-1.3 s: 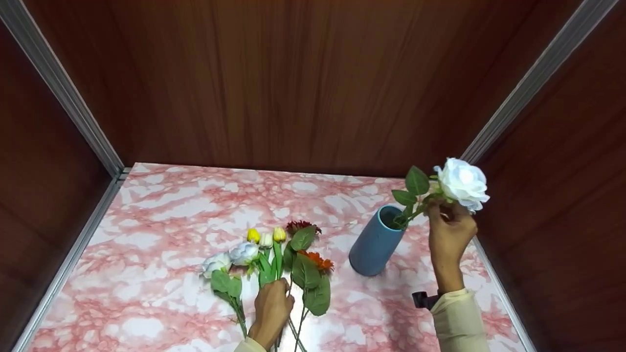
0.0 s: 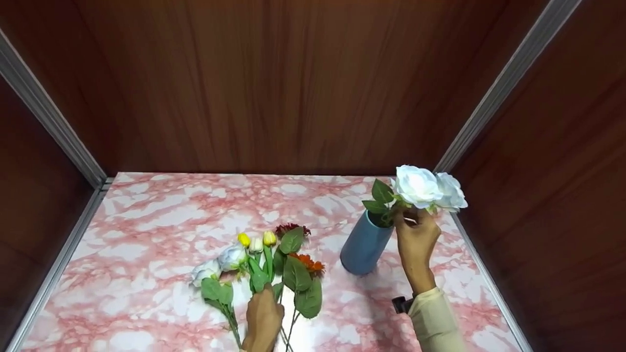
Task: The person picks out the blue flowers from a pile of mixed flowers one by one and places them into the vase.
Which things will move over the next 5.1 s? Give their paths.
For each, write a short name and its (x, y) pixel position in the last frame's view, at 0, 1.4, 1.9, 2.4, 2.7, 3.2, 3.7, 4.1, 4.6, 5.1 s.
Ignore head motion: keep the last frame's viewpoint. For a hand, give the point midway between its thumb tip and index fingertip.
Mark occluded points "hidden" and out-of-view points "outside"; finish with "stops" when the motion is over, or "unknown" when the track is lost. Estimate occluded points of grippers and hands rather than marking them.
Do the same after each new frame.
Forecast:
pale blue rose: (408, 193) (406, 217) (418, 226) stops
pale blue rose: (248, 274) (252, 267) (261, 259) (276, 249) (284, 247) (297, 244) (315, 246) (324, 248) (330, 248) (333, 249)
left hand: (278, 295) (278, 285) (282, 278) (291, 270) (296, 269) (307, 269) (321, 269) (328, 273) (333, 275) (335, 276)
right hand: (404, 207) (381, 230) (376, 230) (367, 231) (361, 231) (353, 231) (349, 232) (347, 231) stops

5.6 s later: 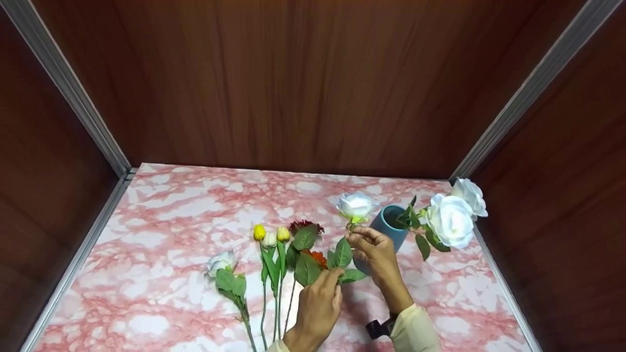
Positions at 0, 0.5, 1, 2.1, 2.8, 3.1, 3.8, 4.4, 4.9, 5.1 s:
pale blue rose: (343, 249) (345, 248) (347, 247) (364, 235) (379, 224) (384, 221) (407, 207) (416, 199) (422, 198) (423, 196)
left hand: (346, 275) (347, 277) (338, 278) (285, 288) (280, 293) (276, 294) (274, 298) (269, 302) (264, 306) (261, 305)
right hand: (356, 230) (359, 229) (363, 227) (383, 207) (398, 197) (403, 193) (423, 180) (435, 172) (441, 170) (442, 169)

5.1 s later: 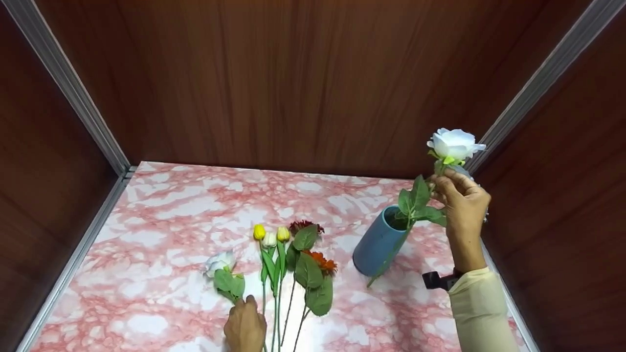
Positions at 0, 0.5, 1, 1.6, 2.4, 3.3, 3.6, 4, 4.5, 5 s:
pale blue rose: (424, 198) (428, 195) (429, 190) (431, 185) (447, 173) (465, 162) (470, 158) (476, 155) (486, 151) (470, 157)
right hand: (444, 171) (447, 168) (448, 164) (450, 159) (466, 146) (487, 135) (495, 130) (501, 127) (513, 123) (496, 130)

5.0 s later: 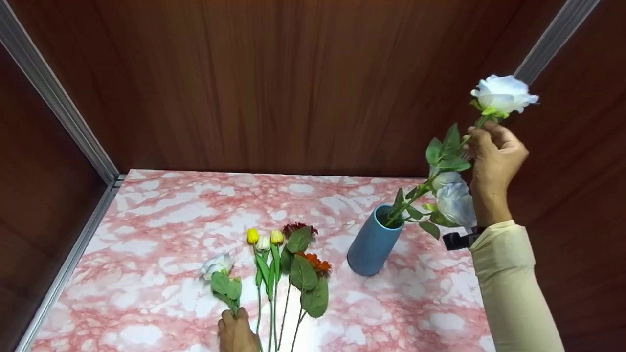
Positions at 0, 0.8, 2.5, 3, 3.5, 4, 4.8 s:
pale blue rose: (457, 152) (426, 169) (397, 185) (395, 185) (392, 186) (390, 183) (389, 176)
pale blue rose: (227, 286) (226, 287) (232, 282) (245, 278) (248, 276) (255, 268) (263, 257)
left hand: (252, 318) (253, 319) (255, 315) (257, 310) (257, 302) (256, 294) (264, 284)
right hand: (480, 124) (440, 143) (406, 189) (405, 189) (404, 188) (399, 185) (383, 191)

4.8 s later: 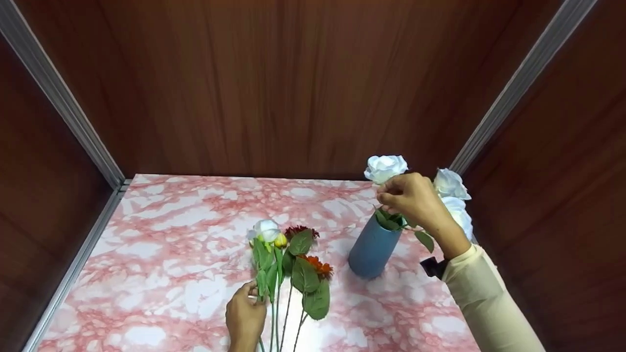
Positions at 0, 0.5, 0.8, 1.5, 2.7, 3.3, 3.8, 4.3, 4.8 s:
pale blue rose: (265, 259) (269, 254) (275, 250) (285, 242) (291, 238) (297, 236) (304, 235) (310, 234) (314, 234)
left hand: (266, 286) (267, 283) (272, 279) (283, 270) (287, 266) (293, 264) (301, 263) (306, 263) (311, 265)
right hand: (382, 194) (380, 196) (379, 197) (370, 201) (349, 213) (336, 218) (327, 223) (322, 223) (321, 224)

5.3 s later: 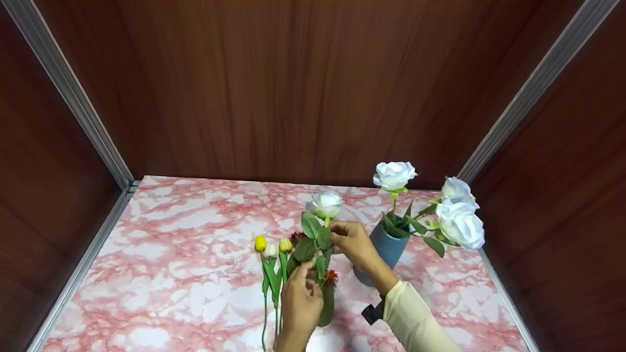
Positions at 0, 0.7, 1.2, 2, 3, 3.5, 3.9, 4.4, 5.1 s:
pale blue rose: (323, 241) (337, 238) (348, 232) (380, 218) (431, 192) (448, 183) (462, 178) (485, 174) (517, 169)
left hand: (320, 270) (323, 270) (317, 272) (310, 277) (303, 286) (301, 293) (299, 295) stops
right hand: (328, 230) (340, 225) (353, 219) (387, 203) (438, 174) (453, 165) (467, 162) (491, 156) (525, 151)

